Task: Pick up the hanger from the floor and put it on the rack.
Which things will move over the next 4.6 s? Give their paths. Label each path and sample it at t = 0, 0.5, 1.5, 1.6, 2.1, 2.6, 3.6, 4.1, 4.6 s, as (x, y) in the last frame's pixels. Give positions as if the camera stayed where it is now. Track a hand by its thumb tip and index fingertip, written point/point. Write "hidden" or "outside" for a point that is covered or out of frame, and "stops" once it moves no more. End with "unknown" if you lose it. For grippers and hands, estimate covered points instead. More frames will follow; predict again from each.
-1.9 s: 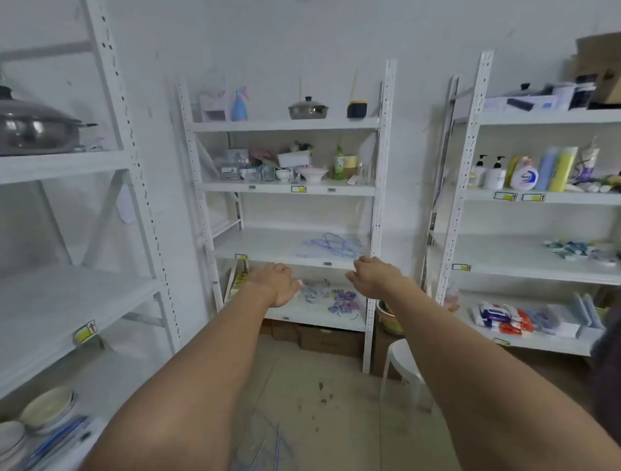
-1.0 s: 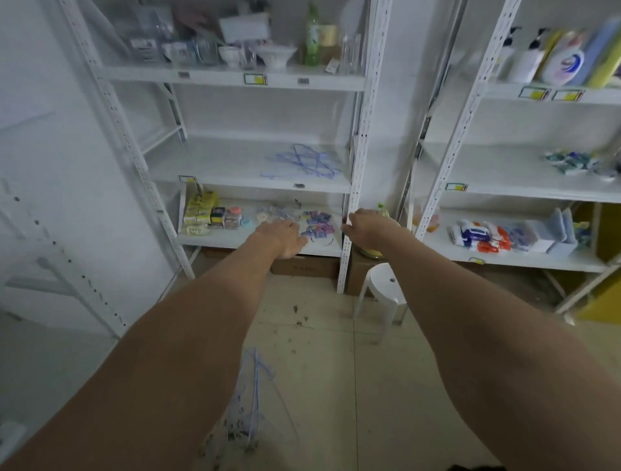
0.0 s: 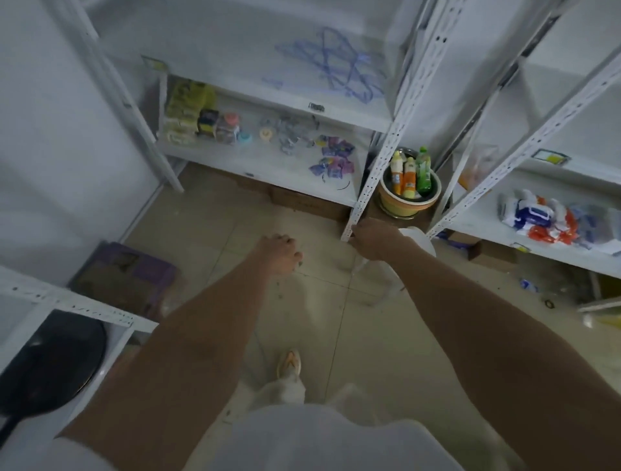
light blue wire hanger: (242, 318) (242, 318) (242, 318) (242, 318) (242, 318) (242, 318) (240, 308) (247, 323) (260, 342)
left hand: (296, 252)/(289, 246) (294, 219)/(283, 219) (239, 221)/(238, 234) (235, 231)/(236, 244) (230, 276)/(230, 285) (242, 315)/(240, 323) (240, 321)/(244, 318) (241, 342)/(238, 332) (255, 348)/(252, 345)
right hand: (353, 234)/(361, 231) (328, 213)/(329, 210) (243, 204)/(243, 205) (232, 214)/(232, 215) (234, 269)/(234, 271) (219, 304)/(215, 303) (235, 311)/(232, 313) (226, 323)/(224, 328) (241, 335)/(235, 338)

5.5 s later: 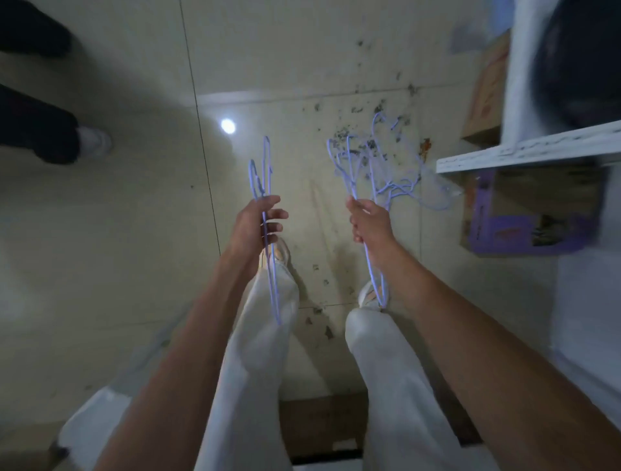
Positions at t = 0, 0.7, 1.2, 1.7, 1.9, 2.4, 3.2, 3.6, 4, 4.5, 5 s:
light blue wire hanger: (268, 228) (490, 61) outside outside outside outside outside outside outside hidden hidden
light blue wire hanger: (364, 223) outside outside outside hidden outside outside outside hidden hidden hidden
right hand: (349, 200)/(349, 206) outside outside unknown

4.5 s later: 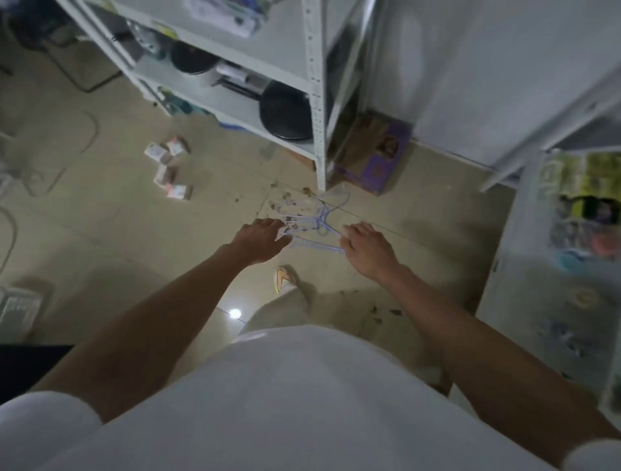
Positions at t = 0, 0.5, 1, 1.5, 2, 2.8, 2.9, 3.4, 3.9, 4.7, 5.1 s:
light blue wire hanger: (315, 202) (315, 202) (315, 202) (312, 206) (318, 208) (346, 223) (345, 224) (342, 238) (327, 252) (341, 248) (343, 257)
light blue wire hanger: (315, 236) (315, 236) (315, 236) (314, 234) (315, 238) (311, 238) (307, 239) (297, 238) (291, 241) (296, 256) (310, 256)
light blue wire hanger: (312, 241) (312, 241) (312, 241) (312, 241) (312, 241) (312, 241) (312, 241) (323, 231) (319, 235) (325, 243) (352, 268)
left hand: (288, 236)/(281, 224) (267, 226)/(266, 220) (312, 236)/(312, 233) (316, 238)/(320, 238) (315, 242)/(317, 239) (330, 237)/(328, 241) (325, 239)/(324, 245) (309, 235)/(310, 240) (304, 244)/(305, 248) (306, 252)/(309, 256) (307, 247)/(309, 254)
right hand: (347, 235)/(348, 227) (336, 221)/(340, 222) (329, 227)/(332, 228) (327, 216)/(325, 212) (329, 225)/(330, 222) (347, 235)/(350, 240) (345, 232)/(346, 238) (342, 240)/(338, 241) (326, 247)/(325, 246) (327, 242)/(328, 244) (346, 256)/(345, 254)

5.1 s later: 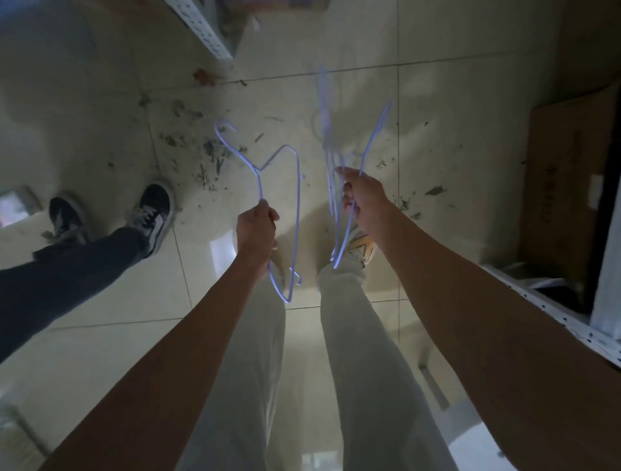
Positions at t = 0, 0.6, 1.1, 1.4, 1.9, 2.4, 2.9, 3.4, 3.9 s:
light blue wire hanger: (340, 185) (394, 211) outside hidden hidden hidden hidden hidden hidden
light blue wire hanger: (279, 214) (286, 209) (417, 148) hidden hidden hidden hidden hidden hidden
light blue wire hanger: (359, 185) (323, 137) stops
left hand: (266, 209)/(276, 222) (289, 195)/(309, 209) (498, 144)/(520, 162) unknown
right hand: (345, 176)/(340, 173) (392, 195)/(390, 192) outside unknown

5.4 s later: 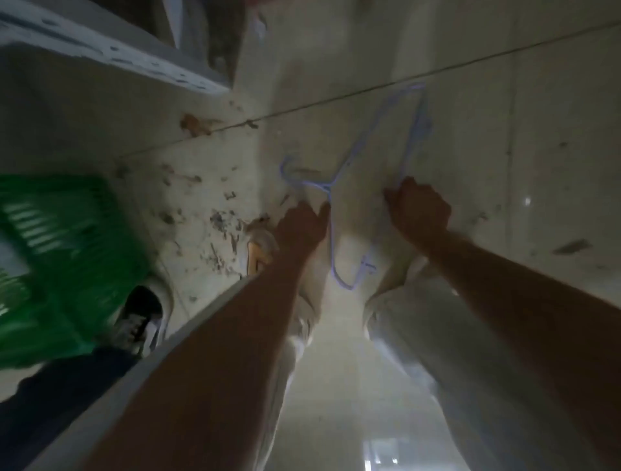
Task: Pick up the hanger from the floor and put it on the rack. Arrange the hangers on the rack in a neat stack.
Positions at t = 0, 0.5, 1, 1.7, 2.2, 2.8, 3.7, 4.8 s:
light blue wire hanger: (369, 189) (377, 216) hidden hidden hidden hidden hidden hidden
left hand: (320, 208)/(306, 227) (335, 225)/(333, 234) unknown
right hand: (387, 187)/(405, 194) (411, 202)/(412, 219) unknown

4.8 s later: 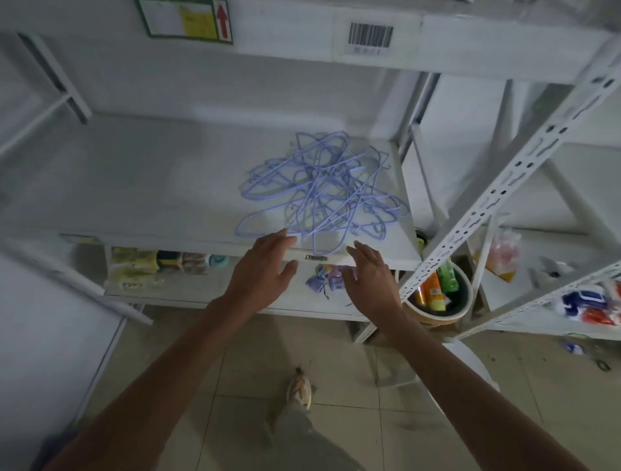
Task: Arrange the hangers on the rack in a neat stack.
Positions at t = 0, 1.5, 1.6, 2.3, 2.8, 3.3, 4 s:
light blue wire hanger: (296, 216) (242, 168) (232, 172) (233, 179) (239, 187) (235, 180) (261, 195)
light blue wire hanger: (330, 199) (326, 190) (326, 188) (328, 191) (338, 191) (326, 167) (263, 189)
left hand: (293, 261)/(292, 236) (225, 185)/(224, 191) (212, 189)/(209, 196) (218, 211)/(230, 206) (243, 196)/(235, 211) (233, 188)/(241, 205) (264, 204)/(271, 189)
right hand: (347, 266)/(351, 247) (325, 193)/(327, 202) (327, 185)/(328, 198) (333, 194)/(323, 191) (345, 189)/(341, 199) (342, 173)/(331, 174) (270, 207)/(261, 219)

